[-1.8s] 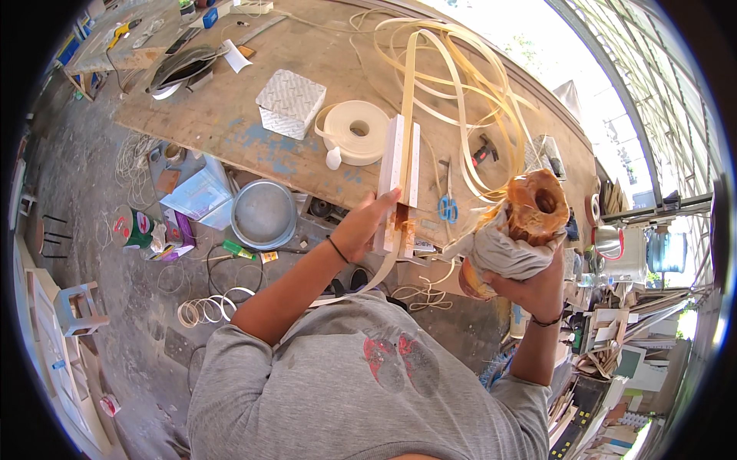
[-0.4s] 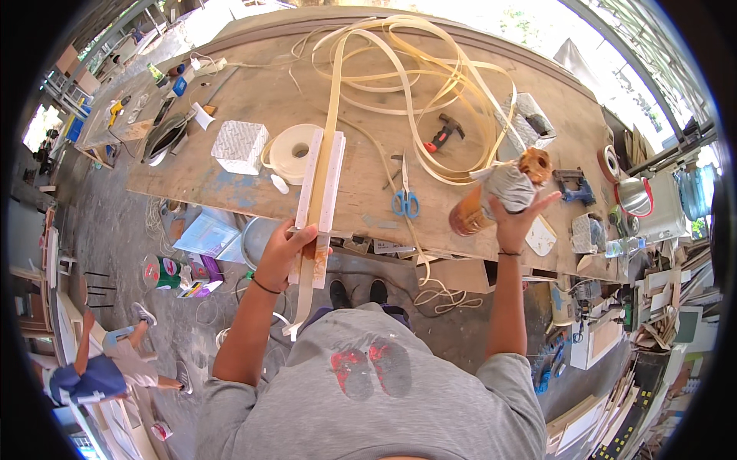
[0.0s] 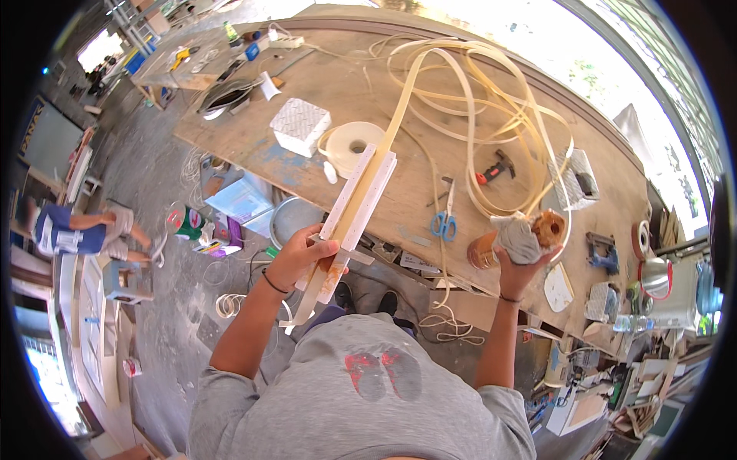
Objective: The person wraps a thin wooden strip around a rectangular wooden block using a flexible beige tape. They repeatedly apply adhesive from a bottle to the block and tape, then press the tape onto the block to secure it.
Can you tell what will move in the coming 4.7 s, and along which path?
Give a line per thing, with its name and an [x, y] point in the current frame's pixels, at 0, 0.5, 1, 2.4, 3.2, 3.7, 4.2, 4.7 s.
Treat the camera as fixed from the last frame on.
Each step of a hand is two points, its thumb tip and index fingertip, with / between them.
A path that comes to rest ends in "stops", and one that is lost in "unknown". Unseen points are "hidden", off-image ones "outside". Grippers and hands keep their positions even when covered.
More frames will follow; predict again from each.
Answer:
rag-wrapped glue bottle: [517, 239] [478, 234] stops
white wooden guide block: [351, 215] [302, 213] [280, 216] [295, 195] [255, 223] [294, 173] [290, 177] [322, 156]
long beige edge-banding strip: [385, 147] [333, 143] [317, 143] [334, 116] [344, 142] [326, 97] [317, 96] [338, 79]
left hand: [336, 244]/[341, 239] [283, 245]/[297, 235] [253, 267]/[267, 243] [250, 244]/[276, 216] [232, 271]/[256, 238] [270, 215]/[284, 191] [268, 221]/[280, 208] [216, 255]/[219, 252]
right hand: [498, 248]/[557, 243] [509, 269]/[566, 276] [353, 136]/[332, 131] [386, 104]/[346, 87] [468, 32]/[430, 30] [358, 99]/[325, 88] [336, 90]/[309, 92] [369, 75]/[342, 73]

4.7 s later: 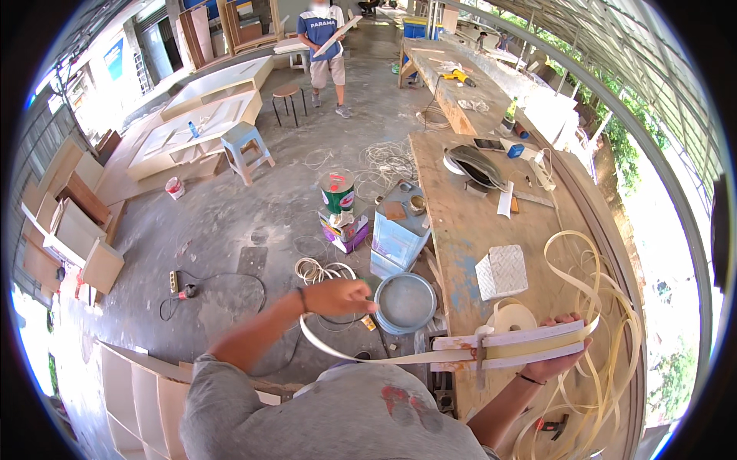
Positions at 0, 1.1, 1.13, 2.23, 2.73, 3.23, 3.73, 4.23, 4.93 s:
white wooden guide block: [511, 347] [500, 357] [501, 356] [507, 369] [468, 341] [493, 345] [494, 350] [464, 333] [524, 345]
long beige edge-banding strip: [580, 333] [574, 347] [575, 346] [580, 374] [543, 365] [564, 351] [575, 358] [564, 340] [605, 354]
left hand: [372, 309]/[368, 297] [475, 359]/[474, 354] [472, 359]/[472, 353] [477, 366]/[477, 357] [437, 334]/[438, 325] [467, 343]/[461, 331] [469, 342]/[464, 338] [437, 328]/[436, 321] [499, 337]/[491, 334]
right hand: [588, 339]/[582, 319] [579, 360]/[580, 340] [581, 357]/[581, 339] [583, 388]/[590, 358] [638, 397]/[641, 374] [570, 368]/[570, 338] [604, 383]/[607, 354] [631, 355]/[625, 337] [604, 371]/[608, 330]

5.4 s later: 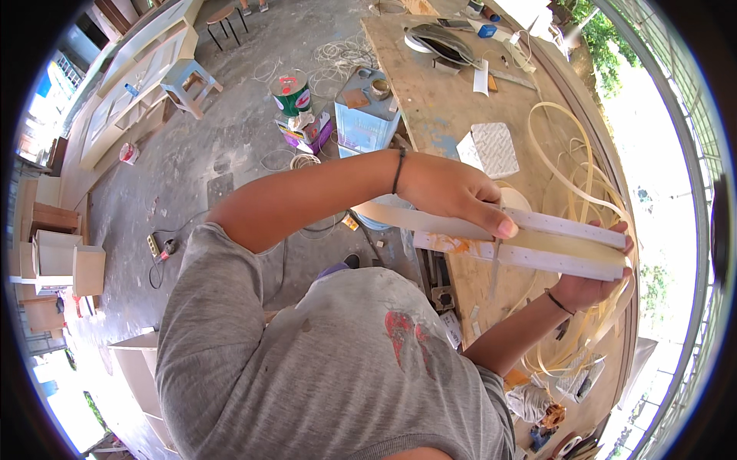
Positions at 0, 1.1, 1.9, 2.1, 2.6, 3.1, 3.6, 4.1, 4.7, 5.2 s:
white wooden guide block: [530, 240] [505, 228] [443, 226] [477, 226] [442, 231] [492, 227] [492, 273] [477, 271] [483, 270] [485, 267]
long beige edge-banding strip: [622, 258] [581, 232] [550, 234] [561, 229] [554, 245] [588, 243] [573, 263] [558, 268] [555, 270] [558, 265]
left hand: [504, 238]/[488, 226] [484, 231]/[460, 214] [413, 232]/[403, 212] [455, 228]/[430, 213] [411, 233]/[403, 215] [457, 224]/[445, 207] [440, 279]/[438, 261] [354, 301]/[376, 261] [298, 279]/[312, 267] [307, 270]/[319, 256]
right hand: [628, 276]/[631, 243] [593, 243]/[585, 216] [615, 261]/[598, 231] [577, 243]/[567, 211] [640, 272]/[637, 251] [583, 253]/[556, 207] [552, 287]/[537, 248] [540, 287]/[524, 246] [540, 290]/[529, 252] [542, 284]/[530, 246]

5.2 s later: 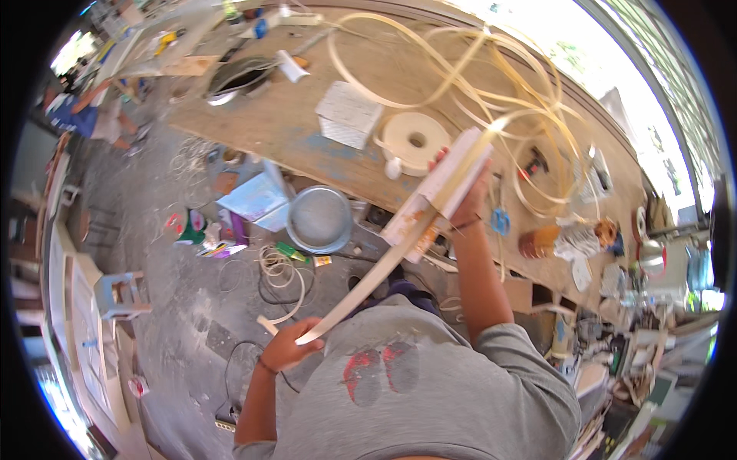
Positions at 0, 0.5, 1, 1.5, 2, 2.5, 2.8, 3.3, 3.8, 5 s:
rag-wrapped glue bottle: [567, 242] [567, 242] [567, 242] [567, 242] [565, 227] [550, 261] stops
white wooden guide block: [439, 195] [443, 206] [473, 202] [476, 201] [477, 220] [487, 225] [492, 226] [498, 231] stops
long beige edge-banding strip: [487, 137] [489, 143] [507, 149] [509, 148] [509, 169] [511, 175] [511, 176] [516, 180] [520, 180] [522, 184]
left hand: [324, 340]/[321, 320] [440, 248]/[426, 216] [470, 232]/[454, 221] [468, 211]/[462, 218] [462, 222]/[472, 233] [479, 222]/[485, 235] [486, 224]/[490, 235] [495, 226]/[490, 236] [499, 228]/[493, 239] [498, 226]/[503, 239]
right hand: [492, 161]/[453, 145] [494, 172]/[456, 155] [519, 201]/[503, 186] [561, 248]/[595, 245] [555, 237]/[580, 212] [562, 289]/[552, 237] [570, 286]/[552, 237] stops

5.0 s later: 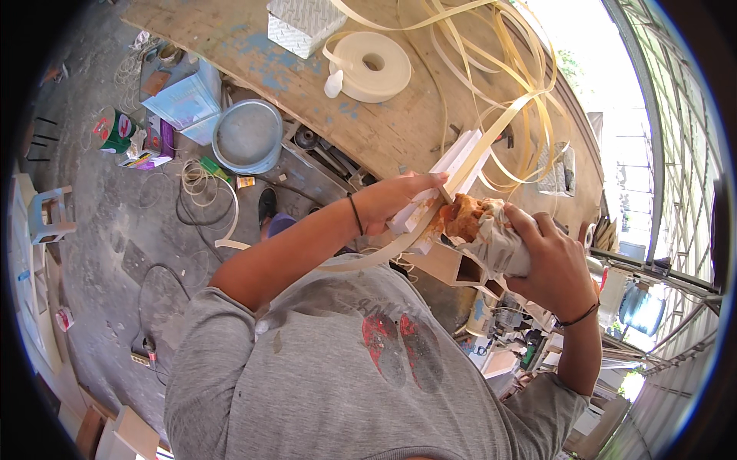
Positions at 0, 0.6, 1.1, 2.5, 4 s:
rag-wrapped glue bottle: [497, 237] [495, 240] [499, 241] [504, 234] [535, 240]
long beige edge-banding strip: [487, 139] [495, 140] [497, 144] [503, 140] [500, 137]
left hand: [444, 177]/[445, 196] [444, 172]/[453, 194] [443, 170]/[454, 195] [435, 158]/[448, 186] [430, 155]/[443, 184]
right hand: [515, 276]/[510, 210] [510, 280]/[513, 211] [508, 278]/[513, 213] [505, 267]/[530, 206] [511, 273]/[559, 210]

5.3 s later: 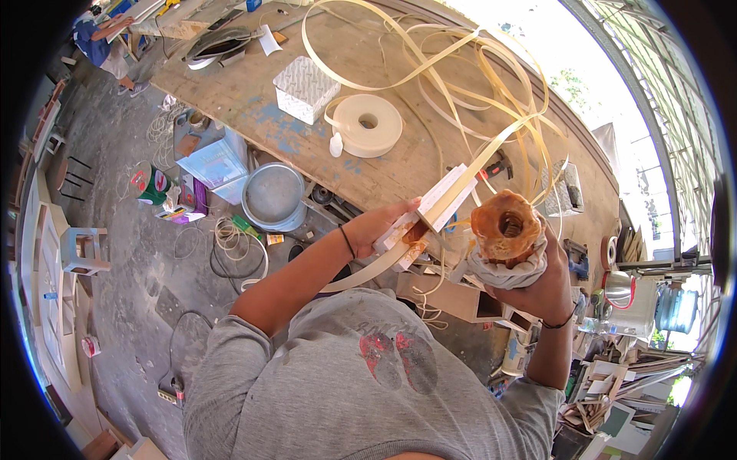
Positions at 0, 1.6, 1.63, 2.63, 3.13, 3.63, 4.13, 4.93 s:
rag-wrapped glue bottle: [506, 245] [619, 281] [617, 283] [555, 285] [556, 277] stops
white wooden guide block: [431, 214] [421, 197] [418, 196] [431, 192] [423, 194] [425, 195] [418, 196] [346, 238]
long beige edge-banding strip: [473, 170] [466, 170] [463, 168] [483, 156] [475, 157] [478, 155] [482, 150] [444, 182]
left hand: [418, 198]/[432, 224] [405, 198]/[394, 216] [402, 197]/[393, 215] [413, 203]/[405, 211] [398, 203]/[397, 206] [409, 203]/[403, 214] [400, 200]/[395, 214] [321, 263]/[323, 243]
right hand: [495, 284]/[526, 212] [605, 292]/[633, 282] [603, 290]/[631, 283] [539, 287]/[563, 301] [546, 293]/[554, 290] [565, 312]/[566, 299] [505, 178]/[482, 157] [547, 133]/[536, 122]

